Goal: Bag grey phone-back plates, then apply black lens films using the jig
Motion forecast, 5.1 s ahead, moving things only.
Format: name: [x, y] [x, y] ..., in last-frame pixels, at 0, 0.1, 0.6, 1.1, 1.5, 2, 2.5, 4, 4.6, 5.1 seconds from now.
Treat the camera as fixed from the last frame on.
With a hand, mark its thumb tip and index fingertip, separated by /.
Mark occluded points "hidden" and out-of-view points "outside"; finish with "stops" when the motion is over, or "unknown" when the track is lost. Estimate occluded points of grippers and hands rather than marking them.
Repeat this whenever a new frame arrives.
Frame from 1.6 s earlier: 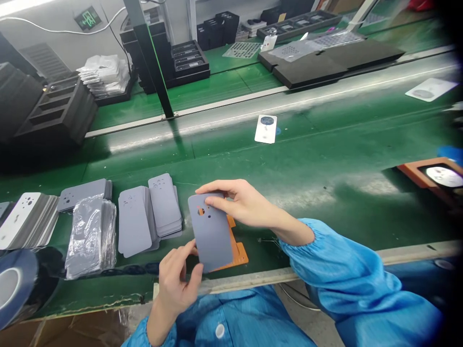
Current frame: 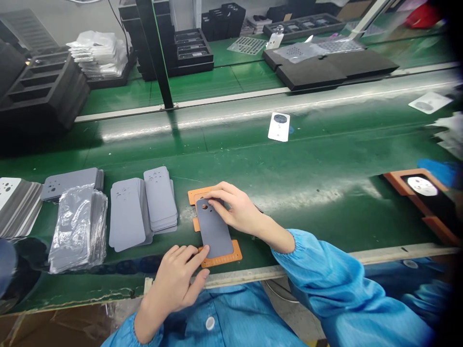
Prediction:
grey phone-back plate with white face: [214, 228] [213, 227] [203, 223] [200, 227] [172, 240] [176, 223] [184, 143] [215, 126] stops
round black lens film: hidden hidden hidden hidden [167, 212] [160, 198] [174, 133] [224, 113] stops
round black lens film: hidden hidden hidden hidden hidden hidden hidden [142, 280] [118, 293] [157, 268]
clear carrier strip of lens films: [123, 267] [123, 267] [123, 267] [123, 267] [123, 267] [123, 267] [123, 267] [110, 269] [98, 271] [95, 284]
left hand: [204, 269]/[209, 249] [204, 268]/[210, 249] [201, 264]/[210, 249] [198, 258]/[208, 251] [194, 246]/[192, 255] [172, 239]/[183, 243] [167, 255]/[178, 256] [143, 286]/[141, 280] [104, 299]/[117, 297] [135, 274]/[148, 273]
right hand: [213, 199]/[202, 198] [212, 201]/[202, 196] [211, 222]/[198, 206] [218, 223]/[217, 206] [203, 247]/[192, 229] [196, 218]/[194, 204] [188, 137]/[191, 136] [179, 282]/[152, 276] [185, 273]/[157, 264] [160, 261]/[159, 257]

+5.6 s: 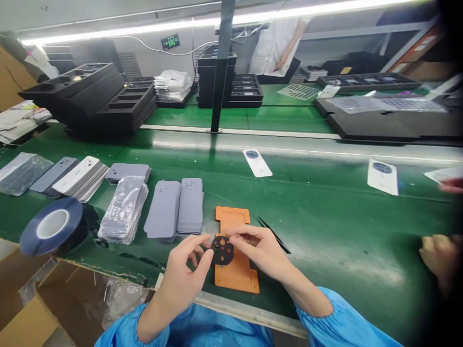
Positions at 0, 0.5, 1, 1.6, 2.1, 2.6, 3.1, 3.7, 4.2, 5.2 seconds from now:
grey phone-back plate with white face: [191, 202] [191, 202] [191, 202] [191, 202] [191, 202] [194, 207] [219, 219] [241, 240] [241, 247] [238, 241]
round black lens film: [222, 250] [236, 225] [235, 222] [235, 222] [234, 222] [233, 227] stops
left hand: [206, 250]/[210, 240] [226, 265]/[225, 245] [229, 245]/[228, 223] [231, 245]/[228, 224] [228, 251]/[228, 229] [203, 233]/[206, 218] [204, 242]/[217, 235] [236, 286]/[239, 263] [223, 281]/[236, 269] [227, 285]/[235, 267]
right hand: [228, 239]/[223, 235] [243, 218]/[234, 217] [242, 216]/[234, 216] [242, 216]/[236, 215] [241, 215]/[238, 213] [244, 224]/[238, 216] [246, 215]/[238, 213] [248, 224]/[243, 201] [250, 230]/[243, 214] [240, 242]/[239, 224]

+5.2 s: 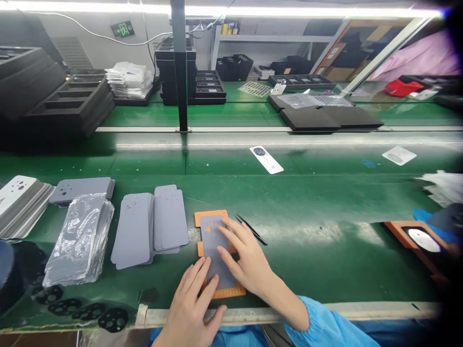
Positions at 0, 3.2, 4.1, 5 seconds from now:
grey phone-back plate with white face: [218, 251] [245, 162] stops
round black lens film: hidden hidden [150, 309] [126, 300]
clear carrier strip of lens films: [83, 310] [103, 302] [100, 300] [78, 289]
left hand: [214, 297]/[220, 276] [153, 337]/[151, 297] outside [110, 305]/[115, 300]
right hand: [221, 247]/[218, 228] [157, 330]/[155, 311] [166, 298]/[155, 313] [169, 279]/[156, 285]

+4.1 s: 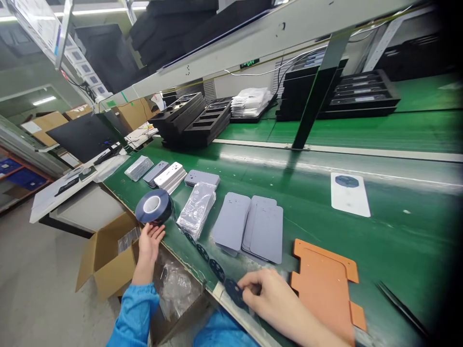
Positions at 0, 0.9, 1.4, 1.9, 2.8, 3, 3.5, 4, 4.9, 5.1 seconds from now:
grey phone-back plate with white face: [268, 232] [268, 232] [268, 232] [268, 232] [268, 232] [268, 232] [268, 232] [268, 232] [279, 238] [331, 291]
round black lens film: [234, 291] [229, 267] [319, 272] [342, 270] [342, 267] [340, 267] [344, 269] [346, 272] [365, 273] [365, 273]
clear carrier strip of lens films: [204, 254] [193, 237] [196, 245] stops
left hand: [149, 224]/[153, 226] [212, 261]/[212, 261] [287, 280]/[291, 273] [315, 294]/[319, 274] [317, 294]/[318, 270] [316, 295]/[315, 271] [316, 294]/[316, 275] [317, 296]/[318, 270] [278, 263]/[267, 248] [305, 307]/[301, 282]
right hand: [252, 296]/[238, 299] [257, 282]/[242, 277] [323, 275]/[311, 268] [349, 277]/[333, 267] [348, 275]/[334, 264] [348, 277]/[331, 267] [356, 281]/[334, 267] [354, 278]/[334, 263] [366, 276]/[358, 256] [390, 289]/[390, 252]

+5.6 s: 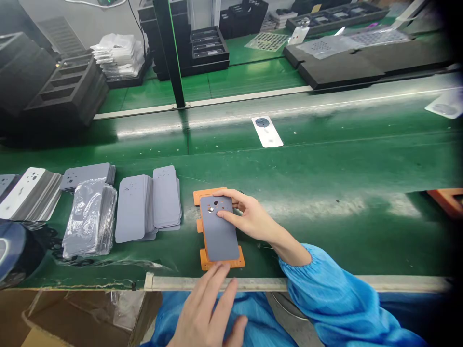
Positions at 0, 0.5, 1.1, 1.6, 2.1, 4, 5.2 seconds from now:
grey phone-back plate with white face: [219, 228] [217, 229] [217, 225] [222, 225] [199, 231] [221, 134] [221, 134]
round black lens film: hidden hidden hidden hidden [191, 210] [217, 126] [217, 126]
left hand: [232, 309]/[235, 279] [236, 294]/[226, 261] [234, 293]/[225, 261] [231, 296]/[220, 251] [195, 252]/[178, 224] [162, 343]/[180, 341] [122, 260]/[128, 259]
right hand: [220, 212]/[212, 195] [219, 210]/[209, 199] [202, 229]/[198, 209] [220, 220]/[224, 211] [208, 240]/[200, 229] [147, 274]/[152, 266] [154, 240]/[146, 243]

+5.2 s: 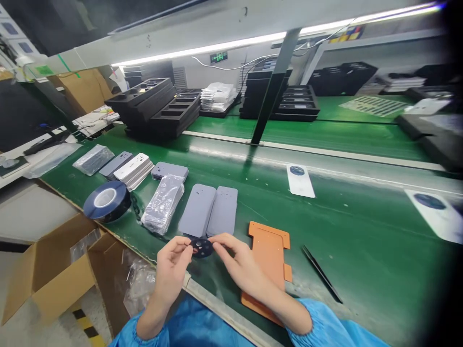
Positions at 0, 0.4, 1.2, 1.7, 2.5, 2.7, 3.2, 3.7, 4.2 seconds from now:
grey phone-back plate with white face: [224, 210] [224, 210] [224, 210] [224, 210] [224, 210] [224, 210] [223, 210] [225, 212] [263, 251]
round black lens film: [201, 248] [256, 248] [271, 244] [271, 244] [272, 244] [272, 244] [272, 244] [272, 244] hidden
left hand: [191, 245]/[193, 247] [242, 245]/[247, 241] [259, 263]/[264, 242] [260, 262]/[264, 242] [259, 263]/[264, 244] [259, 263]/[264, 244] [249, 245]/[249, 224] [237, 236]/[248, 226] [268, 297]/[293, 298]
right hand: [217, 245]/[206, 243] [269, 244]/[263, 240] [284, 244]/[275, 239] [286, 244]/[273, 237] [285, 239]/[278, 234] [286, 240]/[278, 234] [289, 244]/[280, 234] [291, 242]/[285, 235] [291, 241]/[289, 221]

